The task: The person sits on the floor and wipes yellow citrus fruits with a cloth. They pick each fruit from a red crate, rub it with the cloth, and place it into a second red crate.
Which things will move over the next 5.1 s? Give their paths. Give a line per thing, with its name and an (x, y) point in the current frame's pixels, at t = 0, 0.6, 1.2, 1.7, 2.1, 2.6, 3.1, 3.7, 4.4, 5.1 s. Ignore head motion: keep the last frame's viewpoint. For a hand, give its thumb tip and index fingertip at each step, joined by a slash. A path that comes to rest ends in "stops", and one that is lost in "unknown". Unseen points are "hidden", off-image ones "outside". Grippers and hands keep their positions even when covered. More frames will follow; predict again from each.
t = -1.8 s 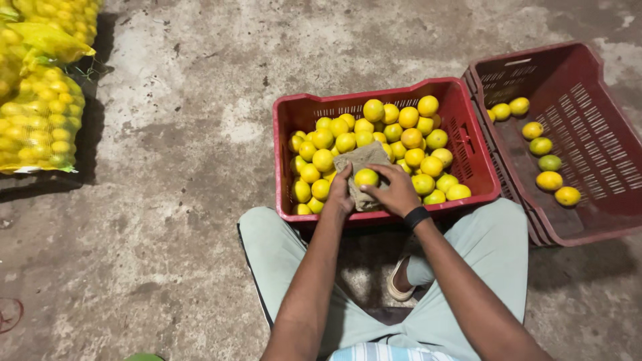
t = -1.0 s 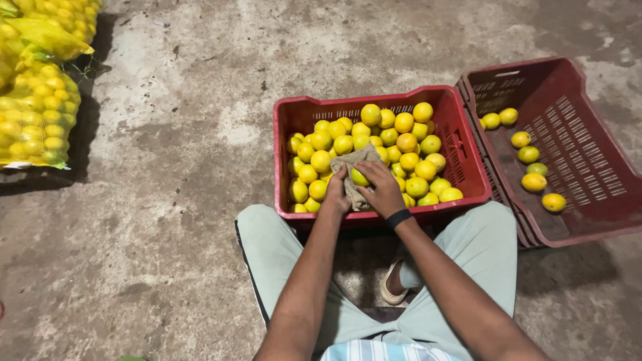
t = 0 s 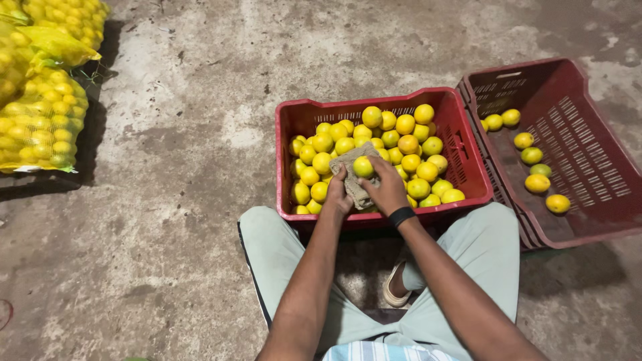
yellow-green citrus fruit: (364, 166) (360, 175) (361, 182) (360, 180) (364, 176) (366, 176) (365, 174) (365, 175) (367, 166) (367, 168)
right hand: (362, 180)/(367, 160) (357, 191)/(354, 169) (357, 191)/(361, 170) (356, 189)/(359, 169) (362, 190)/(363, 167) (362, 189)/(368, 166) (361, 187)/(366, 165) (360, 189)/(362, 166) (362, 179)/(368, 156) (362, 181)/(368, 158)

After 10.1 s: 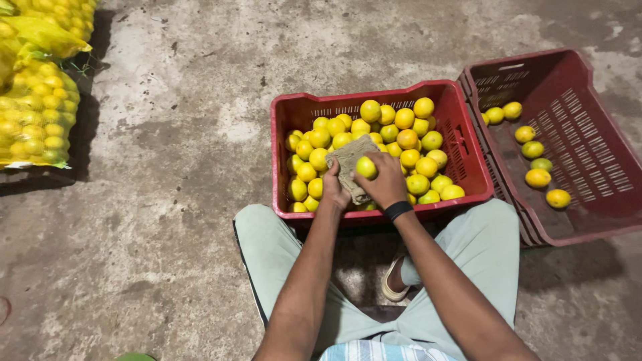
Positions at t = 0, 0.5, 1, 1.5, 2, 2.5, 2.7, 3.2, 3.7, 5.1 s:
yellow-green citrus fruit: (366, 167) (361, 169) (363, 167) (358, 171) (355, 168) (358, 165) (353, 170) (348, 178) (459, 133) hidden
orange-yellow citrus fruit: (407, 138) (407, 138) (407, 138) (407, 138) (407, 138) (407, 138) (407, 138) (407, 138) (407, 138) (386, 136)
right hand: (357, 176)/(364, 158) (358, 183)/(363, 157) (359, 168)/(366, 158) (356, 183)/(356, 167) (354, 181)/(359, 160) (351, 179)/(361, 154) (346, 178)/(353, 154) (344, 187)/(345, 168) (453, 142)/(465, 122) (383, 144)/(382, 129)

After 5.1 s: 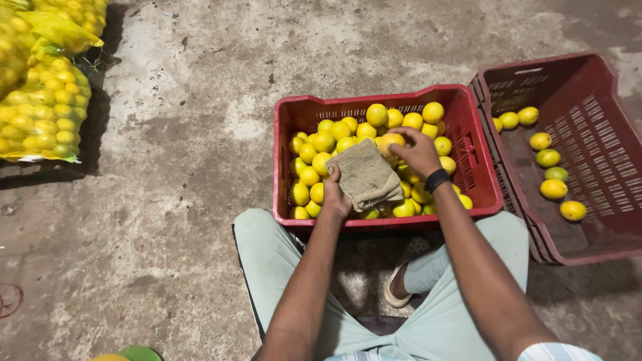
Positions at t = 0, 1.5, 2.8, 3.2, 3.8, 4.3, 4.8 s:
orange-yellow citrus fruit: (391, 145) (359, 181) (357, 183) (360, 176) (358, 184) stops
right hand: (389, 151)/(389, 134) (358, 186)/(369, 166) (355, 191)/(366, 167) (354, 183)/(364, 161) (355, 192)/(360, 167) stops

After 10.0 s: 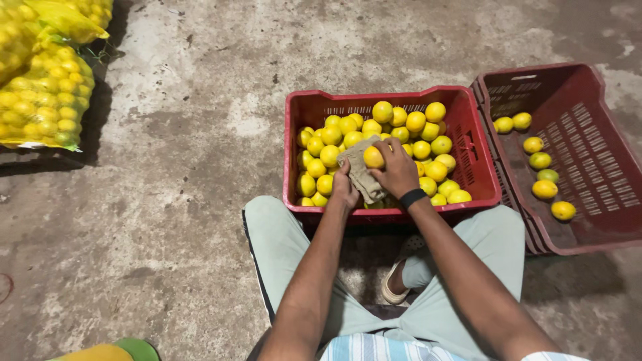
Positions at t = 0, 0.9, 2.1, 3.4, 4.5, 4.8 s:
orange-yellow citrus fruit: (374, 156) (372, 163) (363, 180) (362, 178) (363, 181) (392, 165)
right hand: (367, 174)/(373, 148) (368, 179)/(372, 155) (369, 190)/(362, 164) (361, 187)/(362, 163) (363, 192)/(356, 170) (389, 177)/(387, 157)

